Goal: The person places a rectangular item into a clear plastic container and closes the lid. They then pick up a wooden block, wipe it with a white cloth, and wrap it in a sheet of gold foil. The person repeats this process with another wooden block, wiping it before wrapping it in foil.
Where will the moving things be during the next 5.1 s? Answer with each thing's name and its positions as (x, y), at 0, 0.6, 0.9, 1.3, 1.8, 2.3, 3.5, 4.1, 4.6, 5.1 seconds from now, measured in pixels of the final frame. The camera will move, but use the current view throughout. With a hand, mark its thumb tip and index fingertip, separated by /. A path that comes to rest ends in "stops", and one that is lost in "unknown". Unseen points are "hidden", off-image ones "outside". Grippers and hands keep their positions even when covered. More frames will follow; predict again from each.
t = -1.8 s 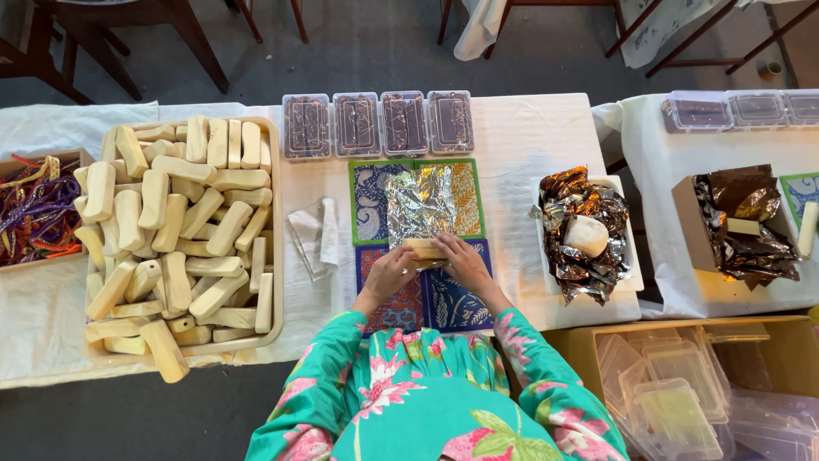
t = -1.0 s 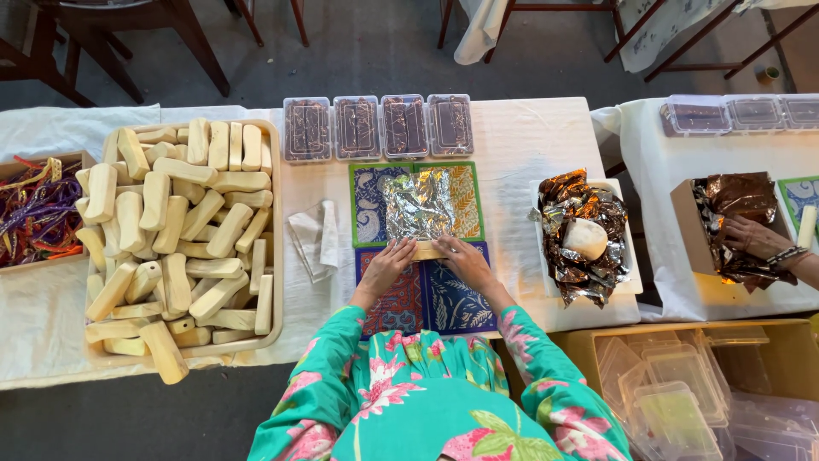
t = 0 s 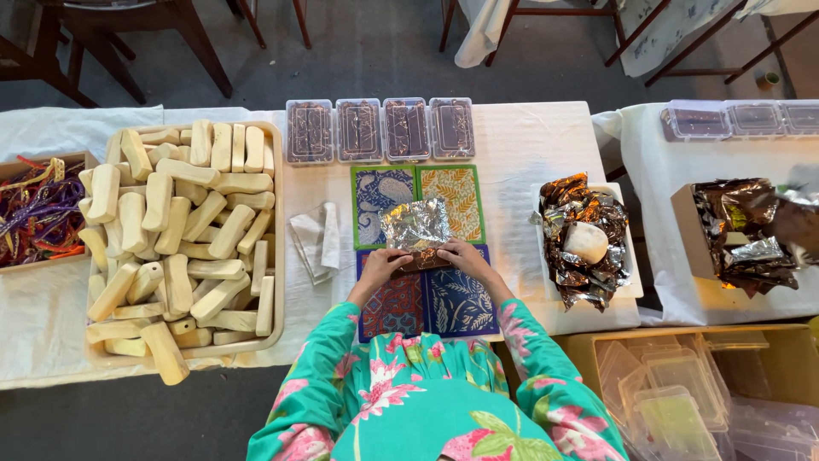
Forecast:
left hand: (411, 258)/(407, 253) (404, 256)/(402, 249) (431, 270)/(429, 250) (417, 258)/(411, 249) (436, 274)/(433, 256) (428, 273)/(431, 254) (416, 274)/(418, 252) (419, 271)/(416, 258) (414, 271)/(418, 243) (416, 269)/(417, 246)
right hand: (438, 252)/(437, 251) (439, 249)/(439, 249) (439, 252)/(437, 252) (437, 253)/(436, 252) (437, 250)/(436, 250) (451, 245)/(452, 249) (436, 273)/(435, 251) stops

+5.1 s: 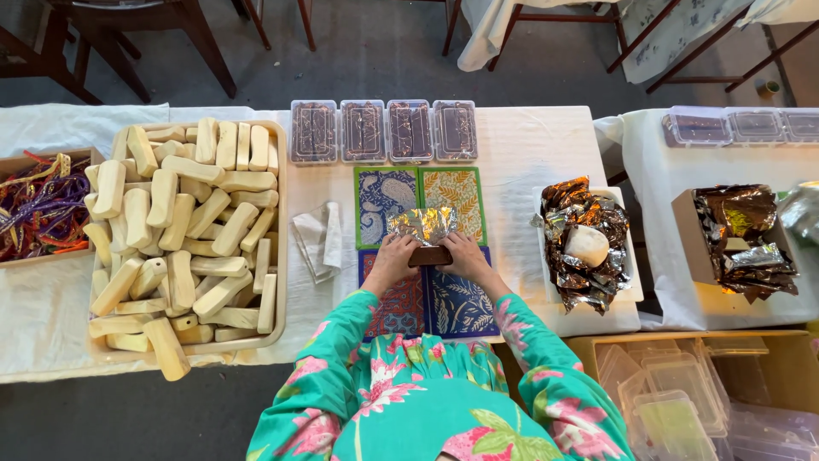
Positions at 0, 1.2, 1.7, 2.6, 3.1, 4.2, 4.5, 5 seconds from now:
gold and silver foil sheet: (424, 234) (421, 241) (424, 242) (424, 254) (422, 257) (425, 252) (426, 253) (430, 246)
left hand: (417, 269)/(418, 246) (402, 234)/(396, 231) (413, 248)/(404, 237) (414, 248)/(406, 242) (407, 250)/(408, 247) (419, 261)/(428, 250) (419, 265)/(427, 254) (404, 249)/(418, 238)
right hand: (438, 270)/(439, 244) (437, 269)/(437, 243) (437, 270)/(439, 243) (443, 250)/(439, 244) (442, 253)/(439, 248) (445, 255)/(442, 249) (446, 267)/(440, 253) (447, 241)/(441, 236)

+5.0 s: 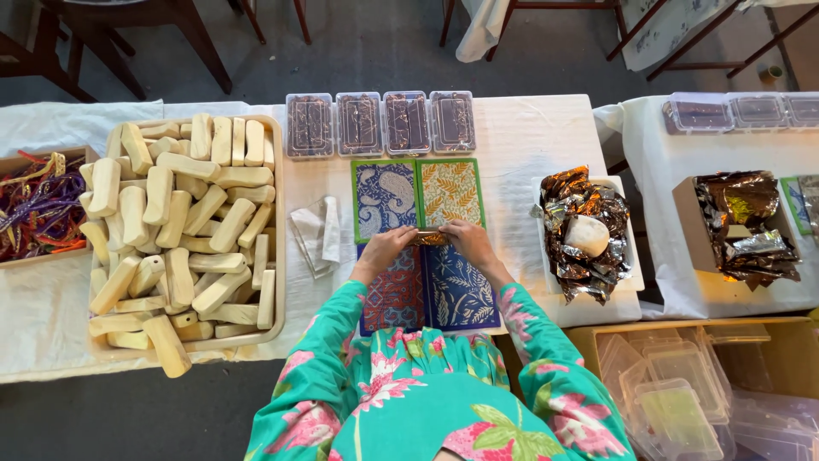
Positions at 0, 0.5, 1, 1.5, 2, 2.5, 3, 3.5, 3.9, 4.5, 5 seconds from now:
gold and silver foil sheet: (429, 238) (431, 234) (431, 229) (419, 230) (417, 229) (424, 230) (427, 229) (431, 228) (419, 232) (385, 193) (372, 178)
left hand: (402, 242)/(416, 230) (427, 243)/(427, 214) (414, 237)/(426, 221) (394, 240)/(400, 228) (392, 233)/(383, 226) (416, 227)/(405, 203) (407, 236)/(418, 223) (414, 235)/(416, 226) (406, 234)/(406, 230) (374, 195)/(371, 194) (364, 185)/(359, 186)
right hand: (446, 233)/(440, 228) (444, 231)/(439, 227) (449, 235)/(443, 225) (447, 238)/(442, 226) (447, 237)/(442, 225) (448, 237)/(443, 226) (453, 238)/(443, 229) (454, 228)/(444, 222) (439, 218)/(432, 215) (448, 221)/(446, 212) (441, 230)/(439, 222)

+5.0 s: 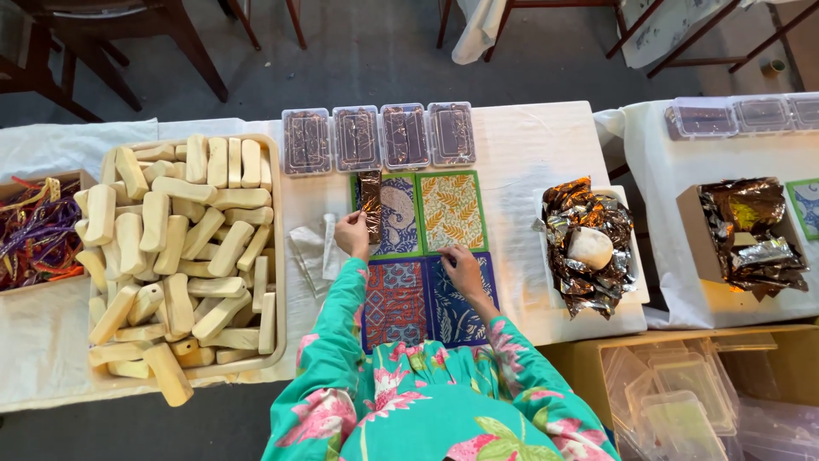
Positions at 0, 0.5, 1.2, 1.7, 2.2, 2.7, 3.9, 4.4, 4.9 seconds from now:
gold and silver foil sheet: (370, 206) (366, 215) (365, 227) stops
white cloth: (316, 254) (316, 254) (369, 240) (434, 262) (434, 264) (428, 260) (417, 254) (435, 252) (426, 247)
pale wooden block: (218, 287) (218, 287) (218, 287) (218, 287) (218, 287) (218, 287) (214, 290) (246, 269) (435, 284)
left hand: (362, 210)/(357, 211) (352, 220)/(349, 222) (381, 266)/(362, 244) (332, 291)/(323, 281) (231, 322)/(209, 312) (219, 326)/(195, 322) (249, 294)/(223, 277) (268, 274)/(243, 261) (435, 300)/(434, 277)
right hand: (441, 256)/(439, 249) (437, 266)/(437, 254) (417, 262)/(414, 253) (467, 248)/(434, 244) (465, 250)/(433, 248) (460, 246)/(429, 244) (421, 272)/(418, 249) (463, 242)/(438, 236) (436, 251)/(420, 252)

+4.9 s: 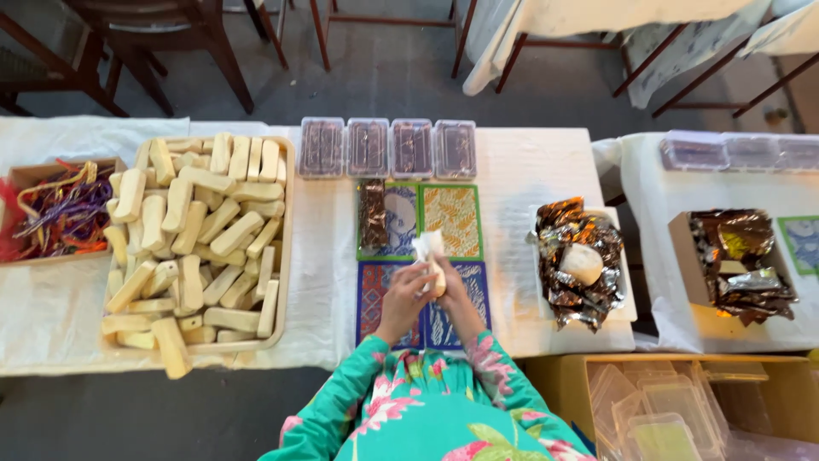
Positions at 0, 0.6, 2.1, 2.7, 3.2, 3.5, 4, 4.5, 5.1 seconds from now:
white cloth: (430, 251) (430, 264) (455, 237) (429, 269) (428, 261) (422, 284) (420, 265) (439, 261) (426, 278)
pale wooden block: (435, 278) (415, 257) (450, 266) (416, 257) (434, 252) (413, 255) (379, 266) (407, 275) (426, 275)
pale wooden block: hidden hidden hidden hidden hidden hidden hidden (450, 250) (428, 259)
left hand: (434, 293)/(434, 270) (401, 257)/(397, 240) (443, 288)/(435, 269) (414, 260)/(397, 229) (437, 281)/(414, 245) (421, 276)/(384, 238) (364, 257)/(358, 246) (395, 260)/(392, 249) (415, 265)/(411, 249)
right hand: (438, 252)/(423, 253) (435, 250)/(430, 247) (465, 238)/(463, 230) (432, 251)/(427, 248) (439, 249)/(438, 243) (421, 264)/(419, 253) (428, 266)/(428, 266) (437, 271)/(445, 253) (434, 263)/(426, 261)

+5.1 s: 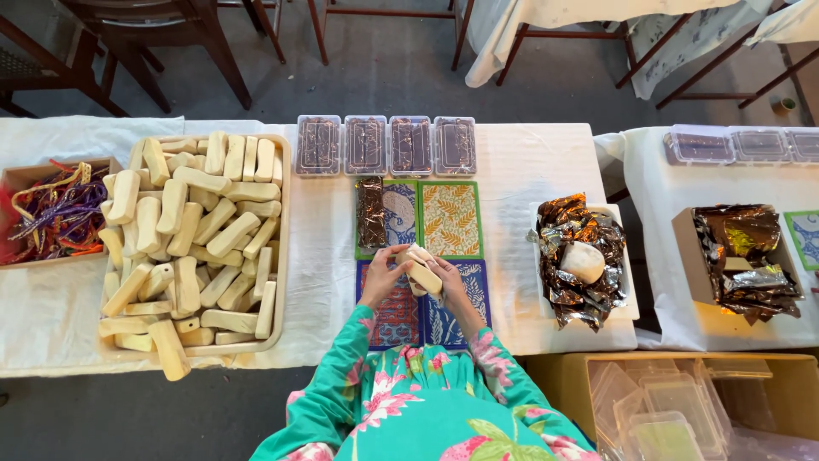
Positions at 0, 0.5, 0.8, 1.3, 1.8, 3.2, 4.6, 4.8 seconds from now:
white cloth: (422, 275) (434, 249) (433, 247) (424, 250) (437, 243) (425, 267) (411, 266) (436, 256)
pale wooden block: (421, 273) (425, 266) (429, 258) (406, 257) (435, 266) (405, 256) (396, 282) (410, 284)
pale wooden block: (424, 256) (412, 274) (410, 275) (412, 282) (411, 275) (413, 288) (399, 258) (423, 246)
left hand: (410, 262)/(406, 246) (411, 275)/(406, 267) (430, 285)/(411, 258) (398, 259)/(378, 232) (435, 290)/(414, 249) (416, 273)/(382, 238) (389, 270)/(379, 257) (402, 272)/(395, 257)
right hand: (430, 260)/(422, 258) (448, 246)/(432, 245) (443, 248)/(426, 247) (429, 253)/(423, 250) (448, 247)/(437, 246) (424, 260)/(416, 260) (413, 286)/(401, 271) (429, 264)/(425, 248)

